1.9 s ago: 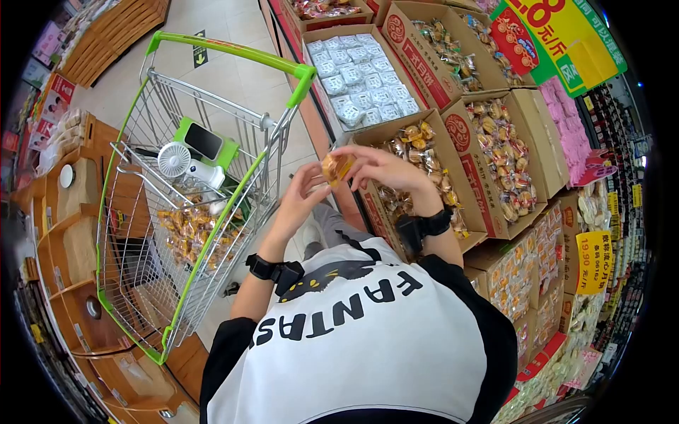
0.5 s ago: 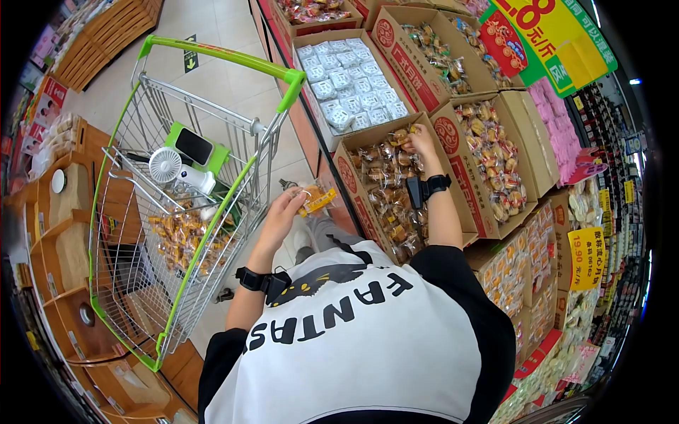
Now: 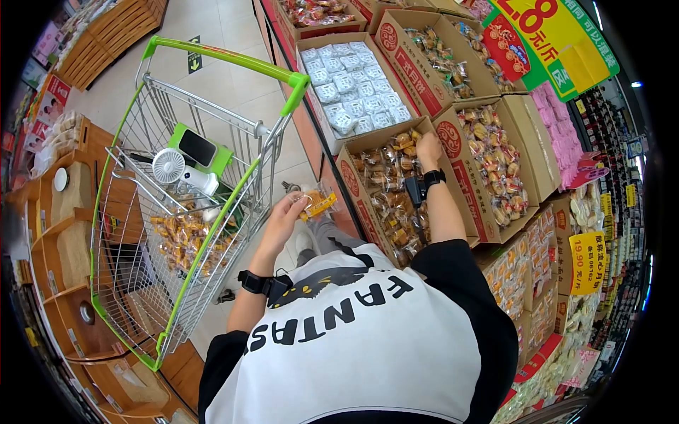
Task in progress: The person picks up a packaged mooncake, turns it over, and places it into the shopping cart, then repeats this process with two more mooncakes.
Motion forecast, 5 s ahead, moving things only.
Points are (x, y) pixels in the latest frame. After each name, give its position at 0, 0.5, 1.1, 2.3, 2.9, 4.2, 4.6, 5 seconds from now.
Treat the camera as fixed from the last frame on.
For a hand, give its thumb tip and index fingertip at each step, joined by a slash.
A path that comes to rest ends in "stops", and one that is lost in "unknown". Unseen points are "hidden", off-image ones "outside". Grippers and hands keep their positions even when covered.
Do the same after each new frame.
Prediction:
mooncake in clear and yellow wrapper: (317, 201) (316, 202) (308, 198) (305, 203) (293, 210) (232, 276) (229, 282) hidden
mooncake in clear and yellow wrapper: (416, 137) (422, 133) (372, 136) (318, 168) (300, 201) (228, 268) (226, 275) hidden
left hand: (301, 196)/(309, 195) (300, 196)/(310, 196) (291, 192)/(301, 190) (286, 197)/(294, 193) (269, 192)/(288, 188) (225, 273)/(229, 264) (216, 280)/(228, 277) (150, 283)/(151, 275)
right hand: (422, 135)/(425, 137) (427, 129)/(430, 132) (393, 120)/(393, 122) (327, 180)/(317, 132) (305, 214)/(291, 192) (234, 268)/(223, 246) (226, 274)/(224, 258) (201, 272)/(179, 250)

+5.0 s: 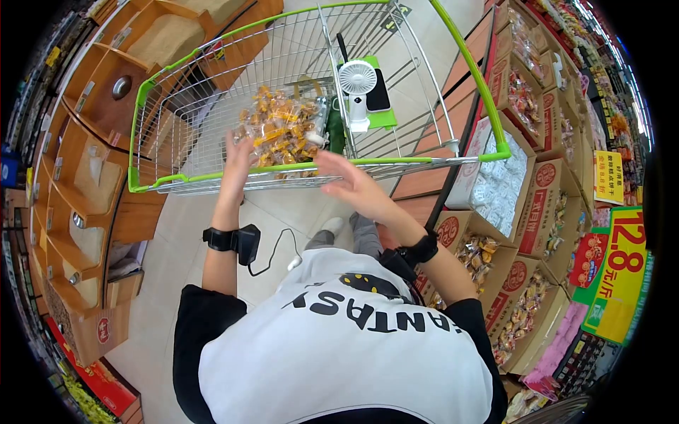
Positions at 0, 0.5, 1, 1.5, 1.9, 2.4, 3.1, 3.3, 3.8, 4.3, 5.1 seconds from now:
mooncake in clear and yellow wrapper: hidden hidden hidden hidden hidden hidden hidden hidden hidden (450, 294) (455, 331)
left hand: (248, 135)/(248, 128) (316, 155)/(320, 151) (335, 165)/(337, 159) (402, 187)/(404, 181) (456, 264)/(459, 262) (459, 260)/(459, 260) (458, 293)/(456, 294) (457, 292)/(456, 291) (443, 290)/(438, 288) (451, 293)/(448, 295) (463, 319)/(461, 324)
right hand: (326, 186)/(323, 148) (360, 213)/(354, 201) (372, 211)/(367, 202) (435, 248)/(435, 240) (488, 327)/(490, 320) (500, 348)/(502, 342) (472, 354)/(474, 349) (469, 355)/(472, 349) (462, 352)/(464, 347) (457, 344)/(460, 341) (447, 332)/(463, 331)

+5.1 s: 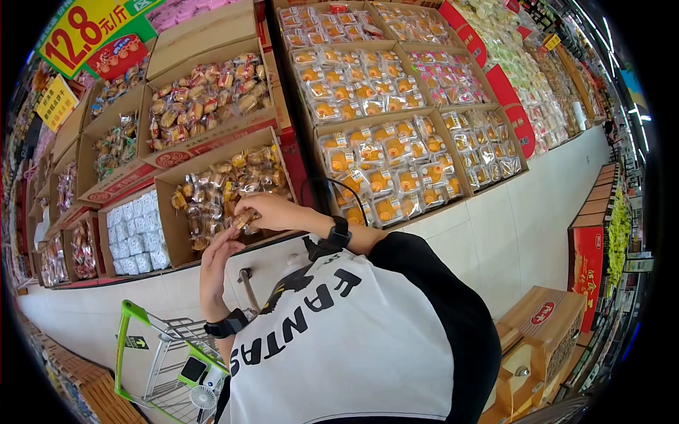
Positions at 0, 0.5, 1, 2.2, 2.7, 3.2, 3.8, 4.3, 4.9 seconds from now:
mooncake in clear and yellow wrapper: (245, 220) (238, 225) (228, 217) (241, 226) (234, 231) (236, 223) (246, 190) (250, 181) (247, 185)
left hand: (227, 241)/(234, 226) (223, 241)/(226, 225) (216, 227)/(219, 226) (230, 246)/(227, 245) (232, 237)/(225, 228) (228, 233)/(227, 230) (208, 215)/(223, 220) (229, 204)/(231, 204) (233, 216)/(233, 199)
right hand: (254, 222)/(239, 206) (244, 225)/(237, 212) (234, 206)/(234, 201) (235, 198)/(243, 206) (234, 214)/(236, 212) (240, 218)/(238, 208) (247, 190)/(252, 174) (254, 181)/(259, 167) (251, 185)/(256, 170)

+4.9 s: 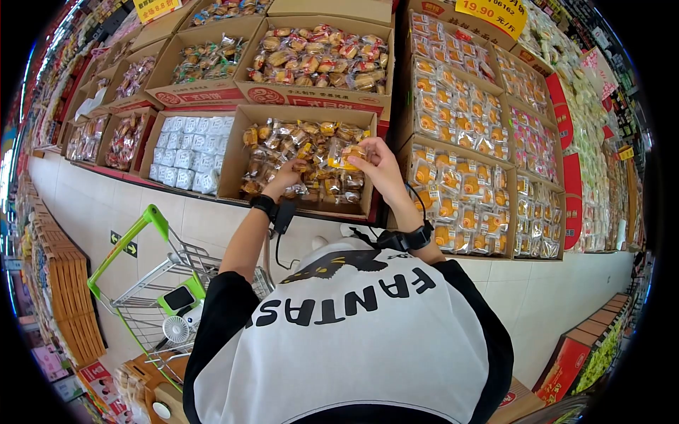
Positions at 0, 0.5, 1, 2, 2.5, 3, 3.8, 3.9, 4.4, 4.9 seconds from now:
mooncake in clear and yellow wrapper: (346, 155) (346, 155) (345, 158) (345, 160) (335, 159) (310, 173) (214, 262) (207, 278) (222, 342) (244, 353)
mooncake in clear and yellow wrapper: hidden (296, 164) (294, 163) (315, 150) (317, 152) (301, 167) (211, 255) (204, 272) (218, 340) (241, 353)
left hand: (300, 176)/(305, 161) (301, 166)/(298, 158) (292, 142)/(289, 148) (302, 147)/(298, 134) (307, 153)/(294, 140) (293, 171)/(279, 159) (223, 270)/(204, 255) (217, 285)/(200, 274) (220, 349)/(220, 343) (238, 365)/(243, 360)
right hand: (350, 156)/(360, 145) (351, 156)/(361, 145) (348, 158)/(357, 148) (353, 151)/(353, 149) (347, 153)/(346, 146) (322, 171)/(323, 154) (221, 269)/(201, 234) (213, 283)/(194, 251) (218, 338)/(208, 323) (242, 347)/(231, 340)

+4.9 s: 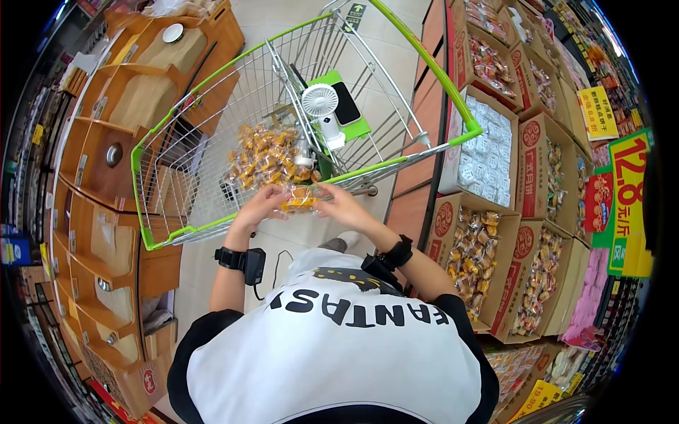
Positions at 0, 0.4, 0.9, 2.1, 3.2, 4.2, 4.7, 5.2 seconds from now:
left hand: (287, 191)/(286, 192) (230, 159)/(226, 150) (284, 153)/(291, 152) (471, 254)/(470, 258) (450, 280)/(449, 276) (452, 282)/(450, 280) (462, 285)/(458, 284) (466, 285)/(459, 283)
right hand: (313, 202)/(314, 182) (290, 180)/(287, 150) (356, 209)/(351, 196) (490, 301)/(492, 295) (479, 326)/(481, 322) (477, 323)/(478, 319) (475, 320)/(477, 316) (474, 319)/(475, 315)

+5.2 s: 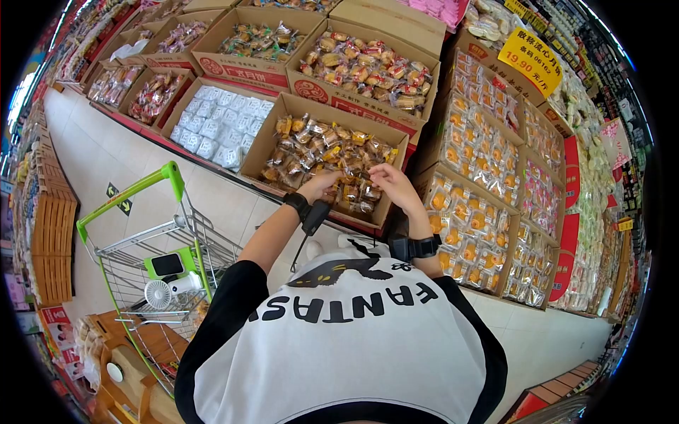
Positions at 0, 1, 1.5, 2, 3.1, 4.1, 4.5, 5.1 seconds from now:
mooncake in clear and yellow wrapper: (342, 181) (359, 182) (352, 181) (360, 172) (416, 159) (414, 160) (410, 161) (401, 162)
mooncake in clear and yellow wrapper: hidden hidden hidden hidden hidden (352, 192) (350, 192) (355, 163)
left hand: (344, 169)/(342, 174) (334, 182)/(352, 177) (313, 181)/(331, 172) (325, 175)/(336, 164) (353, 184)/(355, 189) (357, 183)/(357, 186) (356, 183)/(358, 189) (348, 171)/(353, 161)
right hand: (373, 175)/(371, 171) (359, 189)/(358, 169) (356, 186)/(357, 179) (366, 177)/(371, 169) (419, 159)/(418, 158) (416, 161)/(414, 161) (414, 161)/(413, 162) (404, 163)/(404, 160)

